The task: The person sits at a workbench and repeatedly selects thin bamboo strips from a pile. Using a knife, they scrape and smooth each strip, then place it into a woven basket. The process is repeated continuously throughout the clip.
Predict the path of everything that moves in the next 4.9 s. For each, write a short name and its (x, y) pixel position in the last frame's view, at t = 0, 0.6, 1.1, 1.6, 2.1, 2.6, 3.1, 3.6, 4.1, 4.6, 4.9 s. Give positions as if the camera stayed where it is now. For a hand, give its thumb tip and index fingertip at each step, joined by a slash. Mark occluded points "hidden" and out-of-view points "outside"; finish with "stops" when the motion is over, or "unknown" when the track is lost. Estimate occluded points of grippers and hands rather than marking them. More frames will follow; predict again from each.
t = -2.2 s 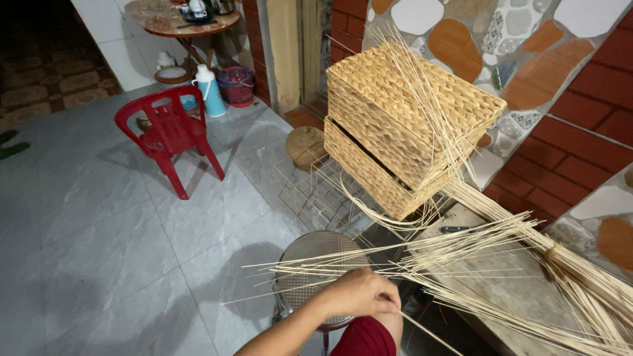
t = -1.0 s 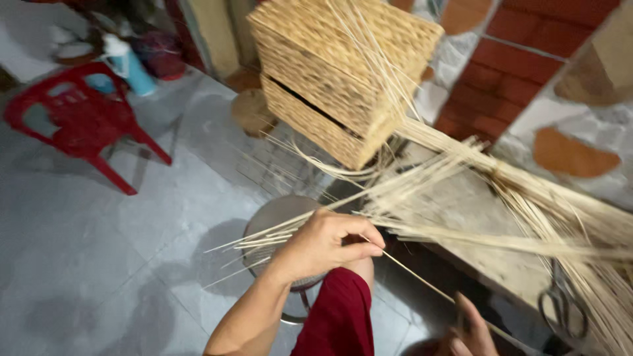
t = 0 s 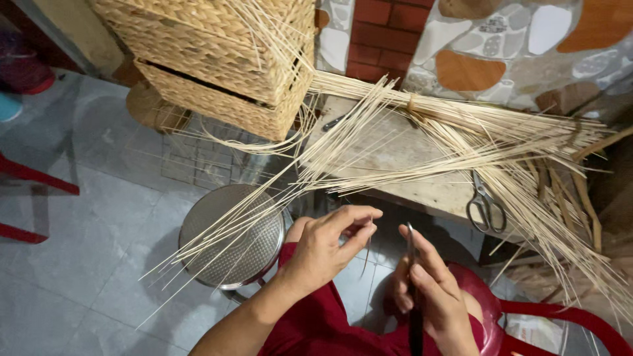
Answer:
thin bamboo strip: (367, 252) (386, 258) (391, 249) (393, 245) (394, 244) (398, 243) (397, 245) (398, 243) (399, 241) (394, 244) (397, 236)
left hand: (373, 229)/(376, 210) (393, 246)/(398, 226) (393, 243)/(399, 226) (394, 242)/(401, 221) (396, 239)/(400, 220) (400, 236)/(400, 227) (396, 235)/(399, 226) (398, 237)/(398, 226) (393, 230)/(394, 229) (391, 231)/(388, 225) (388, 234)/(387, 228)
right hand: (415, 270)/(406, 232) (417, 275)/(411, 235) (416, 273)/(410, 234) (411, 269)/(412, 231) (417, 265)/(410, 227) (423, 267)/(413, 230) (416, 268)/(407, 231) (424, 271)/(410, 231) (424, 270)/(412, 232) (401, 272)/(402, 231) (401, 263)/(403, 228)

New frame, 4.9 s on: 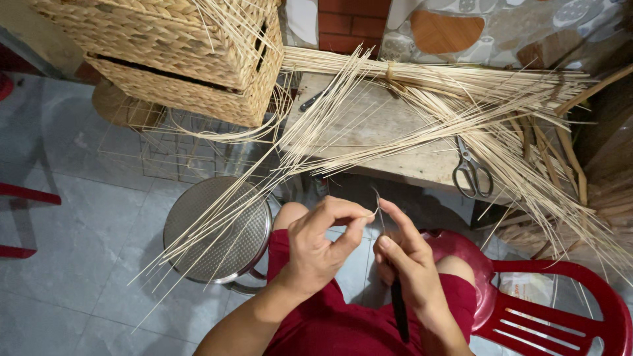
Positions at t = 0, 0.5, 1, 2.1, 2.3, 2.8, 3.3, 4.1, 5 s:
black-handled knife: (393, 272) (395, 275) (415, 268) (443, 269) (443, 269) (403, 281) (451, 260) (418, 258) (406, 270)
thin bamboo strip: (375, 216) (374, 212) (331, 205) (320, 196) (345, 185) (308, 184) (299, 158) (348, 212) (443, 216)
left hand: (363, 217)/(361, 211) (369, 230)/(372, 200) (298, 201)/(308, 199) (302, 191)/(307, 169) (329, 179)/(333, 157) (299, 172)/(303, 156) (224, 147)/(227, 132) (273, 212)/(278, 199) (304, 256)/(311, 250)
right hand: (383, 242)/(384, 205) (379, 244)/(384, 208) (406, 232)/(412, 201) (444, 229)/(442, 213) (443, 230)/(438, 213) (382, 243)/(378, 229) (450, 229)/(448, 216) (427, 223)/(410, 202) (396, 236)/(386, 218)

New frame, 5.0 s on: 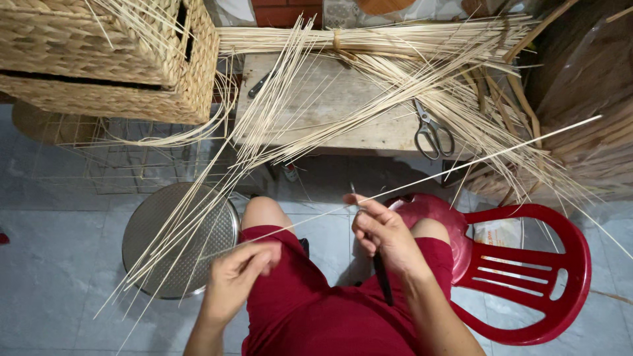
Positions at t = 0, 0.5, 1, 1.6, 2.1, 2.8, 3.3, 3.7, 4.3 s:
black-handled knife: (373, 247) (387, 255) (435, 225) (339, 275) (352, 240) (371, 232) (378, 255) (379, 272) (385, 276)
thin bamboo strip: (401, 188) (374, 212) (321, 226) (288, 118) (282, 106) outside hidden hidden hidden
left hand: (269, 254)/(276, 246) (314, 246)/(320, 242) (262, 257)/(271, 253) (293, 200)/(304, 185) (290, 188)/(295, 179) outside unknown
right hand: (358, 216)/(347, 199) (375, 225)/(360, 209) (435, 191)/(422, 174) (317, 260)/(306, 247) (339, 232)/(329, 225) (356, 234)/(347, 228) (366, 228)/(354, 226) (369, 254)/(361, 250) (377, 257)/(369, 255)

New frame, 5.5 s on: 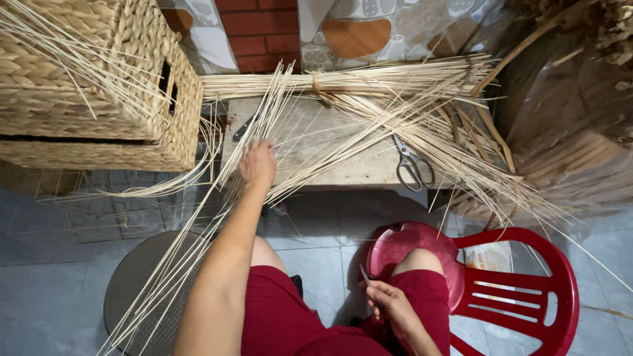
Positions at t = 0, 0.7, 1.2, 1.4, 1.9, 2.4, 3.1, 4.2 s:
black-handled knife: (381, 308) (377, 307) (374, 306) (375, 305) (375, 306) (375, 301) (363, 264) (427, 252)
thin bamboo strip: hidden hidden (297, 103) (304, 105) (319, 126) (301, 149) (379, 198) (320, 245)
left hand: (271, 151)/(271, 146) (241, 150)/(239, 146) (228, 156)/(226, 154) (217, 155)/(215, 153) (280, 206)/(282, 203) (268, 245)/(271, 246) (289, 316)/(290, 314) (136, 303)/(141, 296)
right hand: (369, 289)/(362, 286) (367, 288)/(359, 287) (365, 288)/(357, 286) (364, 288)/(356, 286) (364, 284)/(355, 283) (365, 281)/(354, 280) (351, 238)/(344, 236) (434, 218)/(432, 215)

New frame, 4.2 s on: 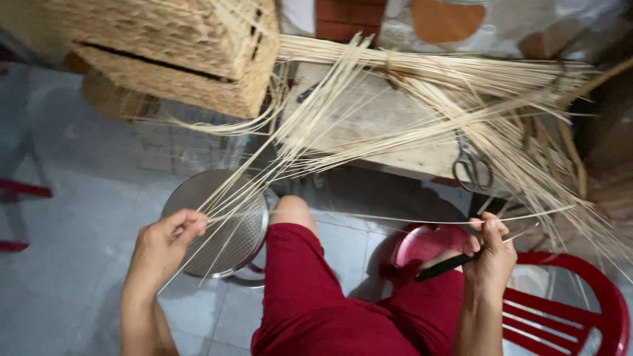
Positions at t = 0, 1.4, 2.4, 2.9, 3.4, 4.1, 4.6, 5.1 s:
black-handled knife: (475, 253) (415, 261) (411, 264) (425, 259) (417, 260) (429, 250) (433, 247) (438, 244)
thin bamboo strip: (371, 218) (425, 217) (451, 202) (426, 223) (411, 226) (361, 242) (354, 244) (333, 247)
left hand: (201, 226)/(205, 221) (287, 268)/(293, 270) (364, 251)/(370, 241) (359, 254)/(367, 242) (376, 245)/(383, 237) (342, 250)/(348, 247) (358, 244)/(364, 241) (339, 248)/(346, 242)
right hand: (492, 222)/(490, 218) (408, 234)/(401, 219) (402, 242)/(401, 228) (419, 235)/(417, 222) (408, 236)/(406, 225) (423, 223)/(420, 214) (428, 219)/(425, 211) (437, 215)/(434, 209)

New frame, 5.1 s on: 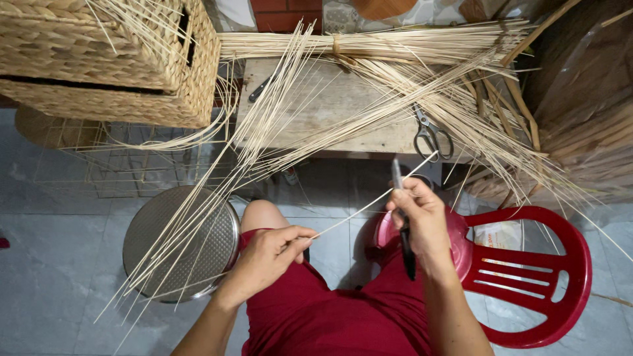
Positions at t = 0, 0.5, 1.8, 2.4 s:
black-handled knife: (404, 220) (420, 212) (389, 240) (380, 234)
thin bamboo strip: (302, 242) (282, 241) (170, 113) (340, 193)
left hand: (307, 242)/(314, 235) (286, 240)/(294, 235) (99, 87)/(117, 95) (311, 192)/(316, 187)
right hand: (398, 191)/(395, 186) (422, 180)/(419, 175) (377, 209)/(372, 190) (374, 209)/(363, 184)

